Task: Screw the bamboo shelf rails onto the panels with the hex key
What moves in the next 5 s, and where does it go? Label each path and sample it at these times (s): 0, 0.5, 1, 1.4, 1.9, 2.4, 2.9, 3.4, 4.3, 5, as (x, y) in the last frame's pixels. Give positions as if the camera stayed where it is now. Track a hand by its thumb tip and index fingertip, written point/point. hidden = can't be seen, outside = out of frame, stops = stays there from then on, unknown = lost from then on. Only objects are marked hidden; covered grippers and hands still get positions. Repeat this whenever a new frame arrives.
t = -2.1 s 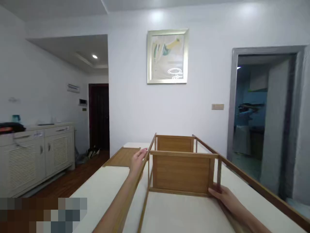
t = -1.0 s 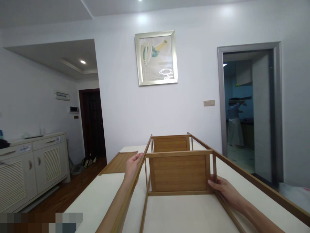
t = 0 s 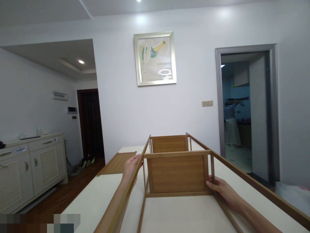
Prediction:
bamboo shelf frame with panels: (177, 172) (178, 172) (178, 173) (178, 173) (178, 173) (177, 173) (176, 173) (175, 174) (171, 174) (170, 176)
left hand: (141, 154)/(141, 154) (142, 154)/(141, 153) (142, 152)/(143, 154) (143, 154)/(142, 153) (141, 153)/(142, 155) (142, 154)/(140, 153) (141, 154)/(137, 152) (140, 157)/(137, 154) (154, 195)/(150, 185) (151, 197)/(145, 187)
right hand: (206, 180)/(204, 180) (206, 179)/(204, 177) (205, 180)/(204, 176) (205, 180)/(203, 177) (206, 180)/(203, 176) (206, 179)/(204, 177) (206, 179)/(204, 177) (207, 181)/(204, 178) (206, 194)/(204, 186) (205, 206)/(209, 207)

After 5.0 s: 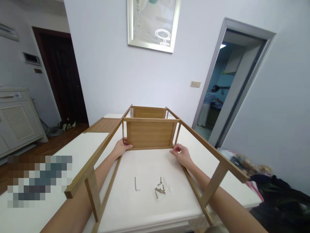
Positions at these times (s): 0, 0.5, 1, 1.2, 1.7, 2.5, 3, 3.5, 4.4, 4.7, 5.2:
bamboo shelf frame with panels: (150, 134) (150, 133) (151, 133) (150, 134) (151, 135) (147, 146) (146, 144) (148, 144) (147, 145) (148, 145) (149, 145)
small metal screw: (160, 179) (160, 179) (161, 179) (168, 151) (175, 144) (181, 154) (181, 154) (181, 153) hidden hidden hidden
left hand: (134, 145)/(129, 140) (134, 145)/(129, 140) (134, 145)/(129, 140) (134, 144)/(130, 140) (136, 146)/(132, 141) (129, 156)/(128, 149) (127, 153)/(127, 150) (127, 150)/(125, 152) (127, 150)/(126, 151) stops
right hand: (170, 150)/(172, 151) (161, 176)/(159, 172) (160, 180)/(160, 177) (168, 151)/(166, 151) (176, 143)/(176, 146) (185, 151)/(185, 154) (185, 150)/(185, 153) (185, 150)/(185, 153) (189, 137)/(187, 138) (187, 131)/(185, 132) (185, 135)/(184, 135)

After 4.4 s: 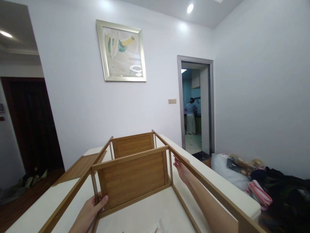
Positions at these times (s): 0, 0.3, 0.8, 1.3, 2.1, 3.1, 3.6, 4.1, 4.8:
bamboo shelf frame with panels: (134, 179) (133, 180) (135, 180) (134, 180) (134, 181) (133, 180) (137, 179) (141, 179) (137, 174)
right hand: (175, 156)/(173, 158) (171, 150)/(170, 152) (170, 156)/(170, 156) (174, 153)/(174, 151) (174, 147)/(174, 146) (173, 147)/(171, 147) (173, 147)/(171, 147) stops

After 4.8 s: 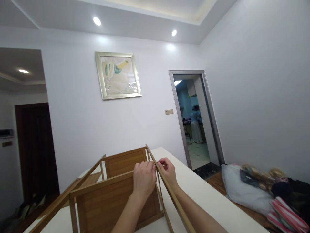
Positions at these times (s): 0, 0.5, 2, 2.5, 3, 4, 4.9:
right hand: (158, 162)/(158, 164) (159, 165)/(159, 164) (157, 171)/(155, 163) (156, 170)/(156, 162) (156, 165)/(155, 163) (156, 164)/(155, 164) (156, 161)/(157, 170)

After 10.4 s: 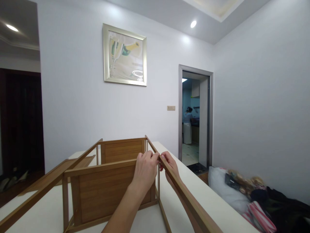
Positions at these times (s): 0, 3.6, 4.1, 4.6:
bamboo shelf frame with panels: (114, 192) (130, 180) (125, 180) (123, 179)
right hand: (161, 155)/(160, 159) (155, 187)/(156, 185) (155, 189)/(156, 187) (153, 185)/(154, 182)

